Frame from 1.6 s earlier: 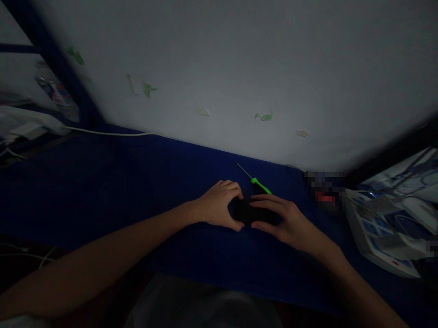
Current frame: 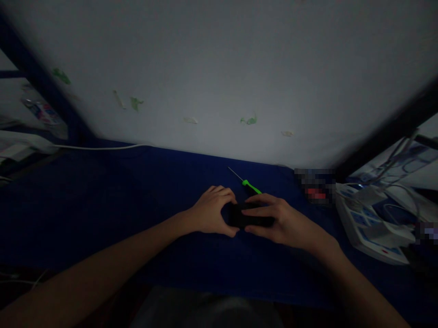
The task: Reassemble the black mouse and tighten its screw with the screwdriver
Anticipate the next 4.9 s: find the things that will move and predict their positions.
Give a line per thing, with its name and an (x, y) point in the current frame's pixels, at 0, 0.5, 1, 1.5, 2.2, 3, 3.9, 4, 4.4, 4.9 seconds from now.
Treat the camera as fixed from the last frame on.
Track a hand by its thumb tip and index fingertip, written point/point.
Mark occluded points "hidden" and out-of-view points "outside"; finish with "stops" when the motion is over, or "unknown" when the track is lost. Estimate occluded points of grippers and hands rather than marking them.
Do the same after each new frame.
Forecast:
left hand: (236, 233)/(236, 209) (236, 233)/(237, 209) (236, 233)/(237, 208) (236, 235)/(237, 209) (237, 234)/(239, 209) (237, 217)/(243, 207) (237, 230)/(244, 205) (236, 231)/(243, 205) (238, 221)/(242, 201) (242, 219)/(250, 198)
right hand: (249, 230)/(239, 215) (250, 229)/(239, 214) (249, 230)/(240, 206) (247, 230)/(238, 205) (249, 231)/(237, 202) (252, 232)/(249, 208) (247, 213)/(240, 216) (247, 213)/(239, 216) (247, 206)/(239, 198) (241, 211)/(246, 191)

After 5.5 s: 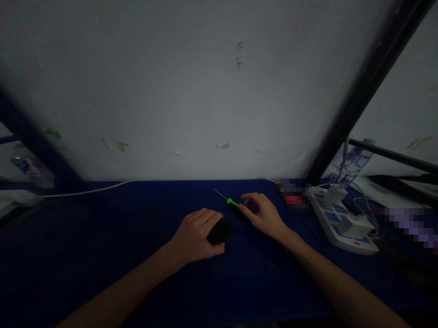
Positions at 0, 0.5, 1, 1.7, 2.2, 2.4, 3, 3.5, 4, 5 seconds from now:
green and black screwdriver: (233, 204) (268, 183) (285, 179) (279, 182) (266, 187) (258, 193) (252, 195) (253, 197) (252, 198) (249, 205)
left hand: (220, 238)/(224, 222) (214, 230)/(217, 217) (214, 230)/(217, 219) (218, 239)/(220, 223) (218, 239)/(219, 224) (218, 239)/(217, 225) stops
right hand: (238, 207)/(239, 200) (272, 176)/(270, 174) (290, 168)/(297, 164) (282, 171)/(289, 166) (277, 176)/(280, 169) (269, 182)/(272, 173) (263, 186)/(264, 176) (265, 186)/(265, 174) (265, 187)/(264, 175) (258, 203)/(262, 184)

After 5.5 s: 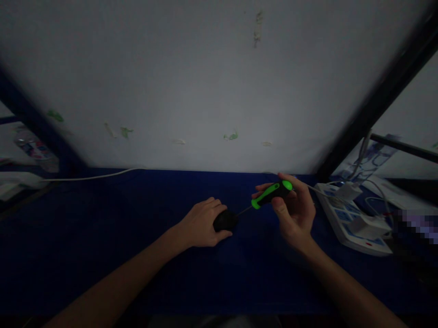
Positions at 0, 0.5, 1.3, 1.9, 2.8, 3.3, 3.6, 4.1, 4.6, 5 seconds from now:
right hand: (273, 200)/(279, 177) (273, 201)/(279, 178) (268, 203)/(280, 177) (288, 195)/(280, 181) (274, 197)/(279, 178) (276, 197)/(278, 184) (278, 199)/(279, 182) (277, 196)/(277, 179) (283, 196)/(284, 192) (285, 193)/(278, 180)

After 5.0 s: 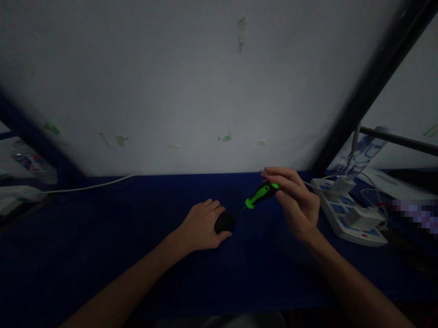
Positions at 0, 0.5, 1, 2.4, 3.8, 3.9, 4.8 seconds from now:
green and black screwdriver: (255, 200) (261, 200) (257, 198) (255, 200) (255, 199) (254, 200) (265, 209)
right hand: (275, 190)/(266, 178) (266, 195)/(279, 185) (273, 191)/(273, 168) (271, 192)/(265, 181) (269, 193)/(269, 173) (269, 194)/(263, 178) (264, 202)/(289, 203)

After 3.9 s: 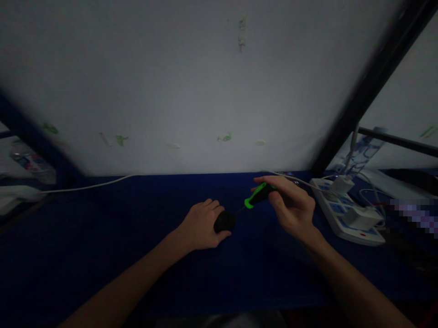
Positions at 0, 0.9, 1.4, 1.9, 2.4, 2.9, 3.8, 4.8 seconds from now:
green and black screwdriver: (254, 200) (264, 208) (258, 203) (256, 208) (251, 200) (253, 200) (260, 196) (249, 176)
right hand: (269, 193)/(263, 178) (264, 201)/(289, 202) (290, 181)/(269, 187) (262, 218)/(266, 199) (273, 177)/(251, 187) (260, 191)/(258, 180) (266, 171)/(274, 180) (251, 182)/(254, 176)

